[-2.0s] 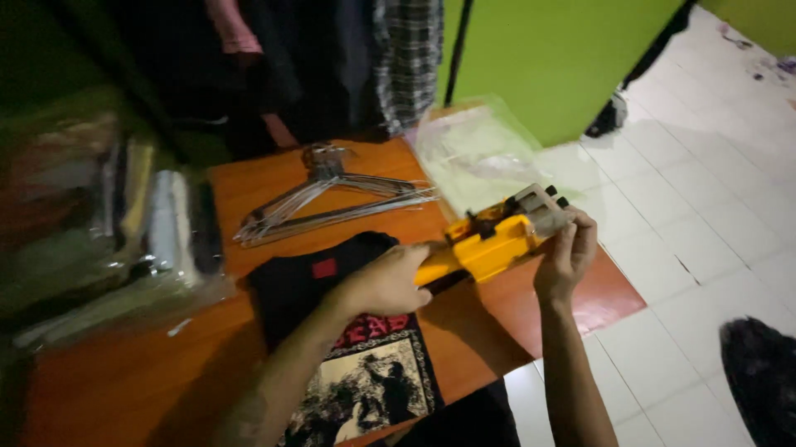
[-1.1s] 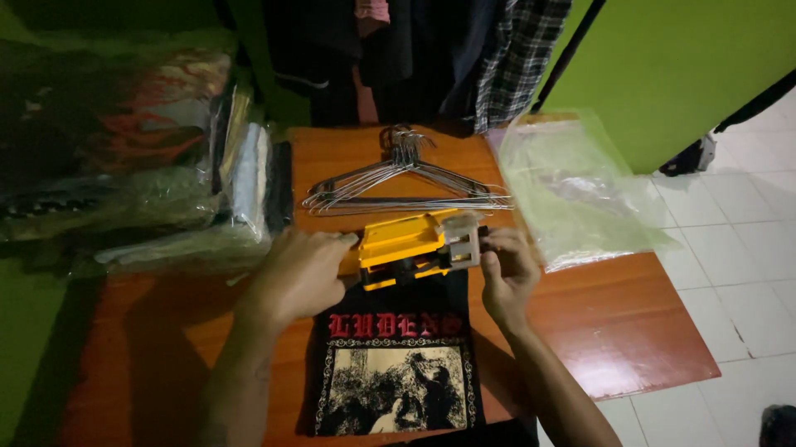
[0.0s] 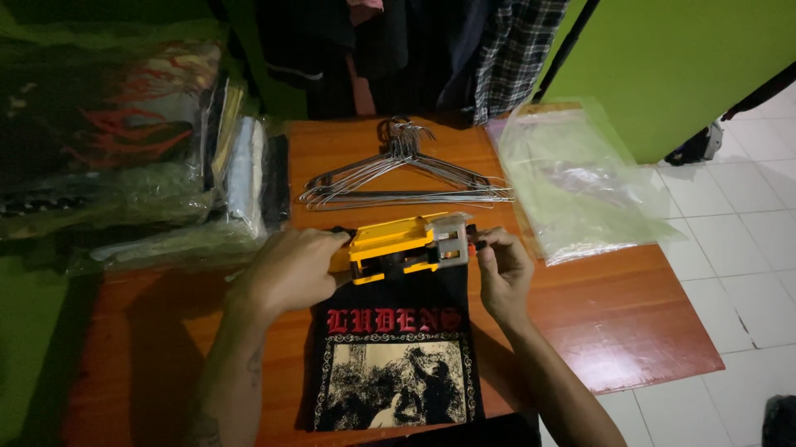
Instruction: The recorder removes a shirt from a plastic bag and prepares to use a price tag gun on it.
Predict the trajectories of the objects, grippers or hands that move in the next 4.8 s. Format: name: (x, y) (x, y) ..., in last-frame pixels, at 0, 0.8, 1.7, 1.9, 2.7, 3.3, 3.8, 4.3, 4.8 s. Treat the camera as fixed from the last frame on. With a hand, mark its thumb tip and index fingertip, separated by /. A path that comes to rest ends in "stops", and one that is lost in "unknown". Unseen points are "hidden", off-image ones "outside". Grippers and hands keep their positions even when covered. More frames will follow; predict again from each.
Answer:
left hand: (314, 274)/(344, 235) (317, 276)/(340, 239) (331, 277)/(336, 241) (331, 276)/(338, 241) (317, 275)/(340, 239) (337, 276)/(340, 240) (335, 276)/(342, 245) (343, 278)/(340, 244) (338, 278)/(336, 248)

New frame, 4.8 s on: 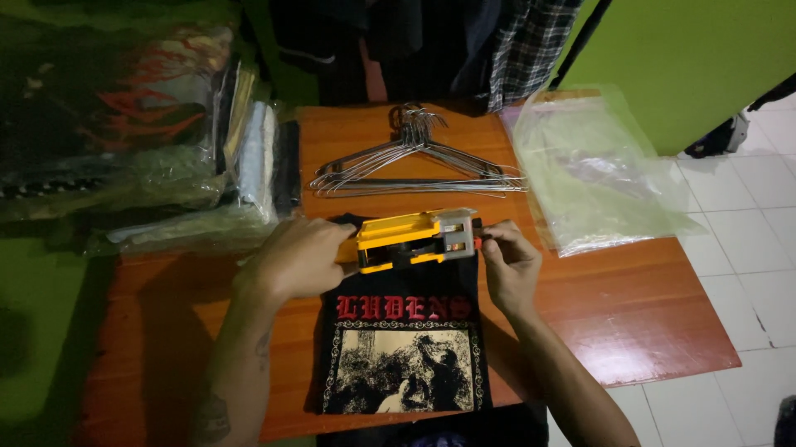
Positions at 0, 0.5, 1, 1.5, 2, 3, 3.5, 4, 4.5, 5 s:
yellow price tag gun: (407, 241) (410, 241) (436, 220) (445, 189) (440, 202) (448, 247) (448, 254) (445, 257) (445, 263) (442, 263)
left hand: (347, 268)/(345, 239) (342, 267)/(352, 234) (403, 262)/(384, 251) (455, 296)/(453, 282) (456, 308)/(429, 297) (374, 243)/(375, 223) (367, 242)/(369, 225) (369, 231)/(360, 222) (367, 238)/(367, 226) (364, 233)/(361, 228)
right hand: (485, 243)/(484, 234) (489, 239)/(485, 233) (492, 247)/(500, 241) (436, 267)/(457, 218) (460, 280)/(478, 207) (522, 284)/(478, 229) (518, 288)/(480, 237) (516, 294)/(478, 240) stops

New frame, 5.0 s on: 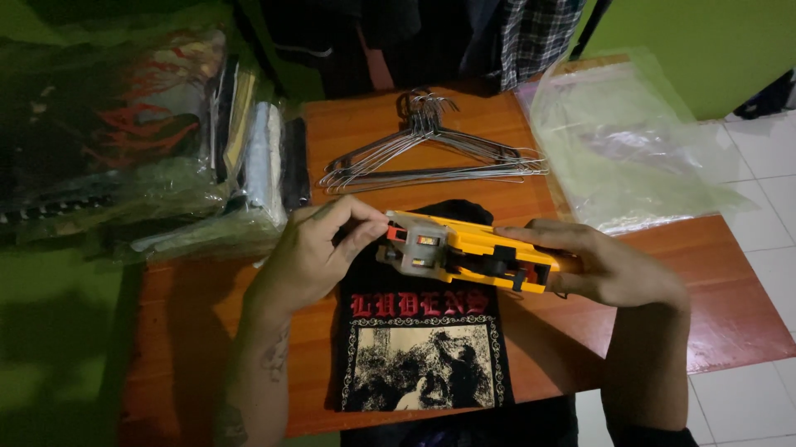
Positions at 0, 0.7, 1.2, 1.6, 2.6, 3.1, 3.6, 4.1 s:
left hand: (381, 228)/(378, 223) (381, 244)/(384, 233) (377, 245)/(380, 230) (377, 246)/(380, 232) (380, 245)/(381, 239) (379, 250)/(382, 239) (382, 246)/(377, 243) (382, 246)/(378, 246)
right hand: (551, 284)/(504, 228) (552, 290)/(500, 232) (551, 291)/(500, 236) (549, 291)/(496, 237) (540, 298)/(494, 242) stops

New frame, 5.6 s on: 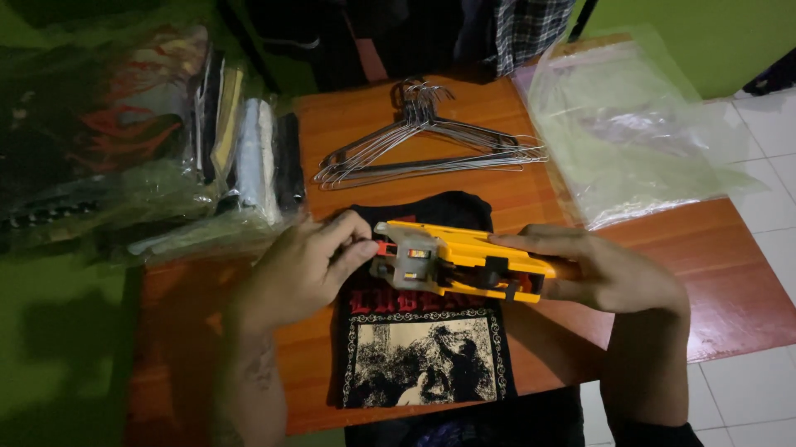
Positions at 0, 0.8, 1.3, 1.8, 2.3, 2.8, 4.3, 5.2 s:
left hand: (373, 246)/(366, 254) (370, 250)/(364, 258) (373, 245)/(360, 261) (376, 248)/(362, 263) (368, 239)/(347, 274) (370, 248)/(358, 265) (371, 240)/(359, 264) (372, 249)/(356, 274)

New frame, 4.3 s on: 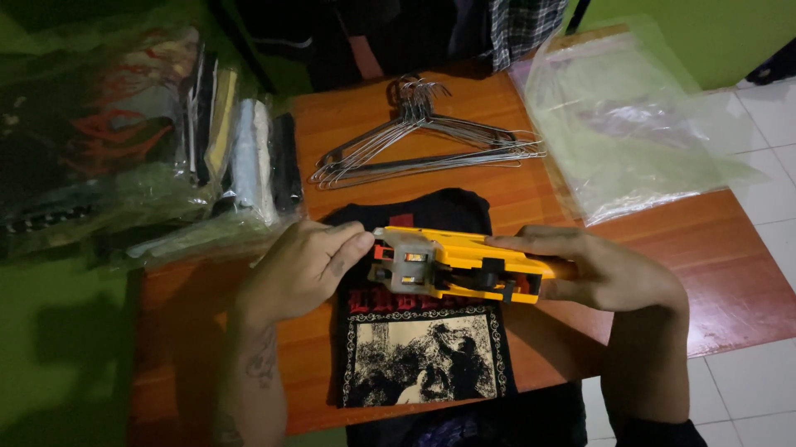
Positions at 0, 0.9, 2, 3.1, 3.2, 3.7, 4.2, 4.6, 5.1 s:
left hand: (367, 239)/(356, 263) (368, 248)/(353, 273) (367, 256)/(360, 266) (367, 243)/(345, 273) (366, 241)/(345, 272) (367, 238)/(337, 278) (367, 242)/(337, 278) (373, 249)/(358, 267) (372, 257)/(362, 267)

